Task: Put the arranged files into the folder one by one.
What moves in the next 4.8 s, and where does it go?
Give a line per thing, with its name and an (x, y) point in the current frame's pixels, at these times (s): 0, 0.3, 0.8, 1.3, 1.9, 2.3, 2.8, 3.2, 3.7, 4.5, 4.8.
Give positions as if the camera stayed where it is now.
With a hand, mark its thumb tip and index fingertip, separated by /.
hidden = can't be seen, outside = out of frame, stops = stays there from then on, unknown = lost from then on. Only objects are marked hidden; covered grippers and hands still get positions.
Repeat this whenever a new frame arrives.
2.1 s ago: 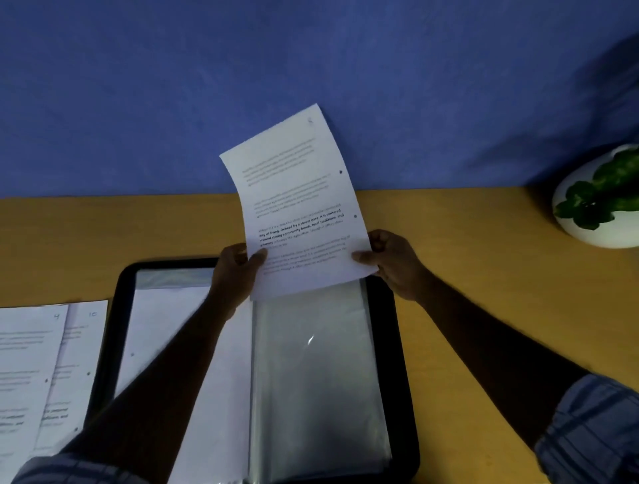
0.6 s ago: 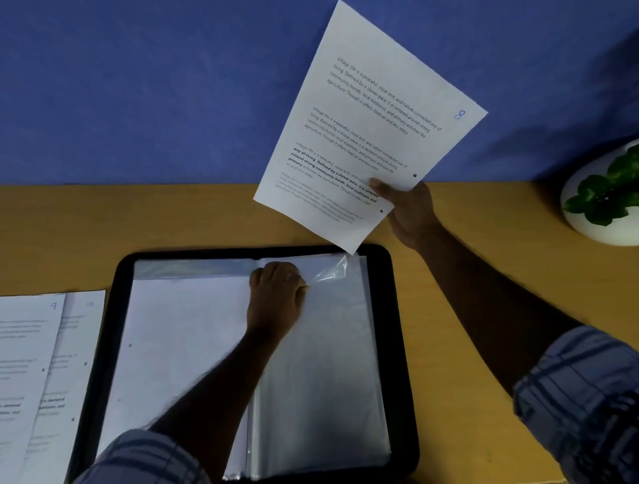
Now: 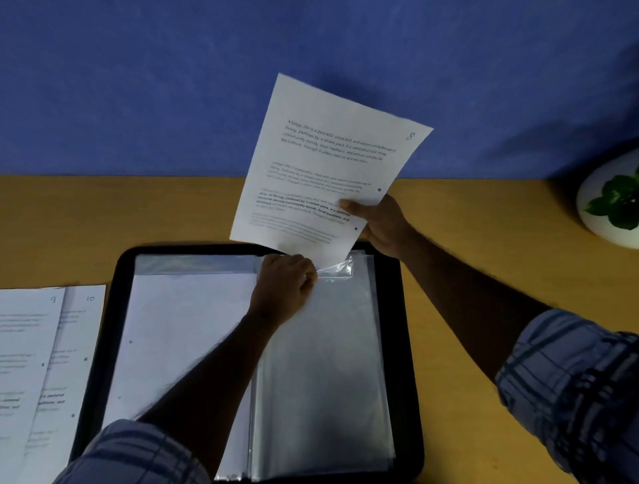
printed sheet numbered 8: (324, 175) (339, 184) (343, 183) (352, 180) (348, 190) (332, 201) (318, 208) (314, 216) (307, 212) (313, 223) (317, 242)
left hand: (310, 279)/(308, 281) (317, 279)/(315, 262) (265, 239)/(267, 234) (274, 237)/(276, 232) (278, 253)/(279, 242) (332, 320)/(323, 287) (373, 357)/(357, 313) (379, 345)/(361, 313) (388, 327)/(361, 285) (388, 317)/(358, 274) (385, 314)/(357, 270)
right hand: (341, 205)/(342, 189) (359, 210)/(356, 188) (363, 210)/(361, 187) (372, 211)/(369, 189) (371, 217)/(367, 196) (355, 223)/(352, 204) (348, 222)/(352, 206) (352, 256)/(373, 200) (346, 255)/(359, 195) (352, 220)/(351, 213) (356, 244)/(351, 230)

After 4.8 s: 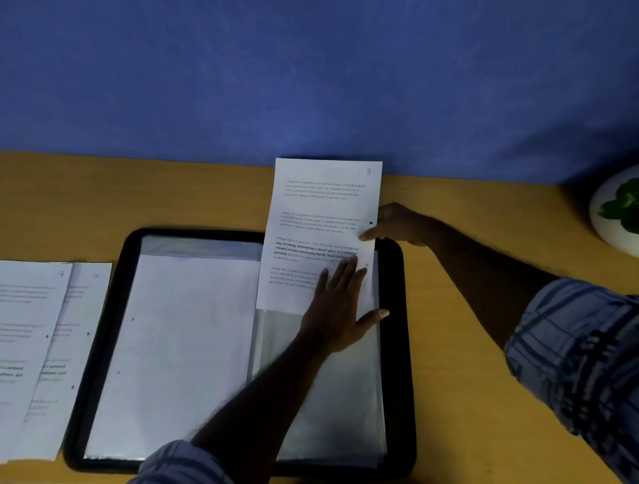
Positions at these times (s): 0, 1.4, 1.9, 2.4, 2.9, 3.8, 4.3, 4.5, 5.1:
printed sheet numbered 8: (321, 234) (315, 324) (315, 336) (315, 341) (314, 354) (314, 358) (301, 367) (274, 376) (146, 405)
clear plastic sleeve: (318, 344) (318, 344) (318, 344) (318, 344) (318, 344) (318, 344) (309, 358) (284, 364) (159, 388)
left hand: (385, 308)/(360, 263) (319, 335)/(307, 296) (325, 347)/(314, 304) (335, 349)/(321, 300) (315, 352)/(305, 311) (268, 378)/(273, 337) (276, 389)/(281, 342) (303, 374)/(302, 362) (130, 353)/(135, 356)
right hand: (360, 238)/(357, 224) (357, 253)/(351, 248) (358, 258)/(353, 254) (349, 261)/(341, 258) (342, 264)/(336, 259) (347, 357)/(376, 355) (369, 367)/(373, 363) (334, 374)/(330, 377) (194, 458)/(233, 377)

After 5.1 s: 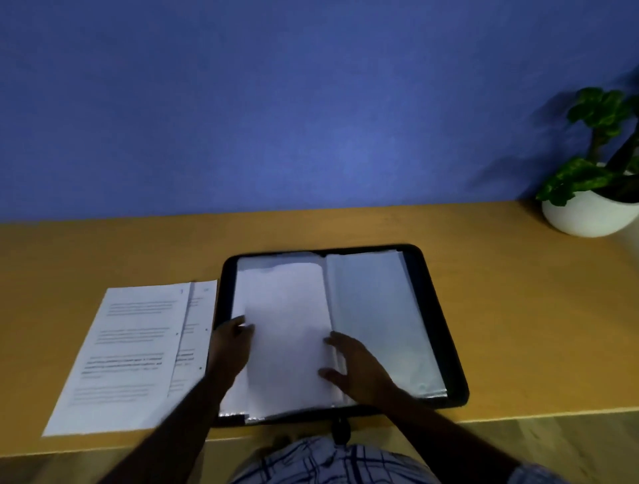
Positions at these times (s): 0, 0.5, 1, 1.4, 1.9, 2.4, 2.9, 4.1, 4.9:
printed sheet numbered 8: (287, 334) (272, 335) (281, 327) stops
printed sheet numbered 9: (127, 353) (127, 353) (127, 353) (127, 353) (133, 353) (135, 349) (201, 323) (399, 258) (398, 184)
clear plastic sleeve: (287, 332) (273, 331) (281, 322) stops
left hand: (251, 327)/(255, 328) (228, 349)/(229, 323) (219, 366)/(229, 341) (126, 336)/(109, 318) (123, 336)/(101, 319) (119, 332)/(97, 316) (160, 309)/(169, 304) (327, 285)/(325, 278) (349, 279)/(351, 273)
right hand: (322, 367)/(325, 336) (265, 362)/(283, 351) (237, 302)/(257, 282) (213, 316)/(225, 299) (166, 329)/(198, 309) (169, 328)/(170, 326) (242, 303)/(239, 305) (424, 266)/(421, 261) (419, 197)/(414, 193)

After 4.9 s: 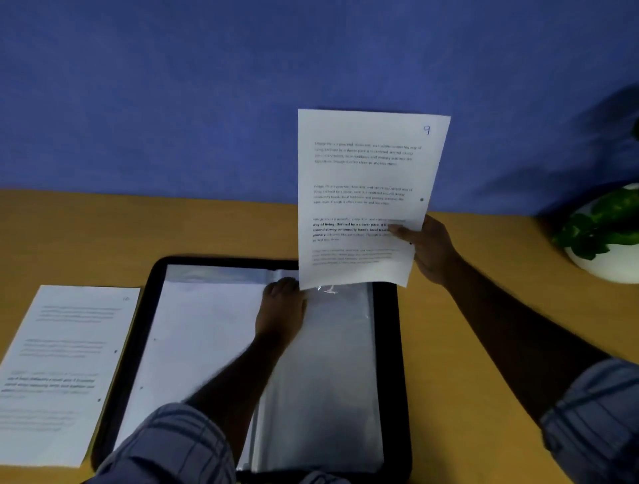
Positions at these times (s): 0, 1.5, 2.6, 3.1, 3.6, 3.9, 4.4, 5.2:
printed sheet numbered 9: (364, 202) (334, 214) (333, 218) (334, 224) (331, 222) (330, 220) (330, 224) (327, 231)
left hand: (298, 305)/(302, 296) (297, 273)/(295, 260) (282, 258)/(279, 262) (287, 283)/(284, 272) (292, 290)/(291, 281) (290, 287)/(284, 280) (274, 270)/(283, 266) (284, 278)/(286, 266)
right hand: (388, 226)/(389, 212) (349, 243)/(352, 232) (350, 238)/(352, 227) (354, 252)/(353, 234) (351, 249)/(351, 232) (351, 252)/(348, 233) (351, 252)/(348, 231) (350, 245)/(352, 234)

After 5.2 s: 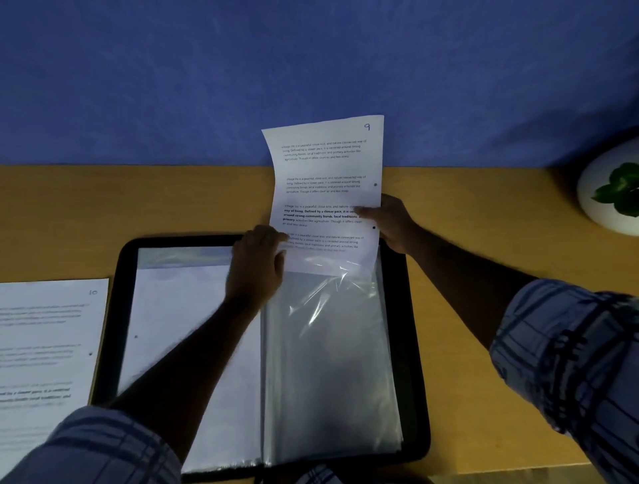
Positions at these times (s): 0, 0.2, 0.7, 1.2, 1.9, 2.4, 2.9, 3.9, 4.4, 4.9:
printed sheet numbered 9: (326, 198) (324, 198) (324, 201) (322, 222) (323, 261) (323, 285) (326, 304) (325, 344) stops
left hand: (280, 255)/(282, 241) (354, 338)/(353, 307) (395, 372)/(381, 323) (354, 328)/(336, 289) (348, 331)/(328, 290) (349, 332)/(332, 290) (350, 331)/(333, 283) (341, 330)/(332, 283) (288, 350)/(285, 308) (302, 360)/(295, 325)
right hand: (353, 212)/(353, 199) (352, 214)/(353, 202) (355, 221)/(353, 205) (360, 213)/(359, 205) (369, 231)/(365, 221) (367, 224)/(368, 218) (350, 225)/(348, 217) (362, 231)/(358, 230) (363, 343)/(390, 341) (374, 352)/(384, 347)

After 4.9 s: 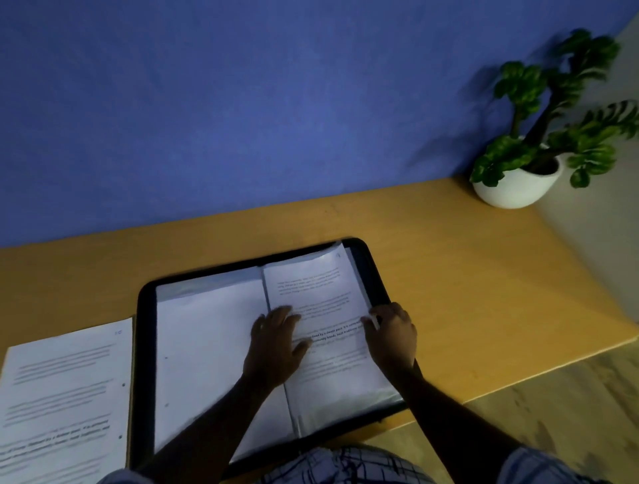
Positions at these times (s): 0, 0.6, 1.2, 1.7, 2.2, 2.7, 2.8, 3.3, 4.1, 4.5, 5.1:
printed sheet numbered 9: (324, 327) (260, 356) (212, 368) stops
printed sheet numbered 10: (62, 409) (62, 409) (62, 409) (62, 409) (66, 429) (28, 434) (22, 431) (126, 378) (311, 306) (337, 255) (338, 191)
clear plastic sleeve: (326, 334) (261, 361) (213, 367) stops
left hand: (310, 339)/(298, 318) (232, 341)/(231, 371) (143, 390)/(136, 384) (44, 418)/(24, 391) (28, 410)/outside outside outside (54, 366)/(60, 340) (229, 308)/(239, 305) unknown
right hand: (363, 320)/(370, 315) (291, 370)/(296, 340) (242, 417)/(253, 394) (135, 399)/(147, 377) (111, 401)/(124, 386) (116, 390)/(135, 366) (111, 387)/(141, 359) (159, 369)/(166, 353) (341, 300)/(338, 290) (368, 255)/(362, 245) (366, 197)/(360, 190)

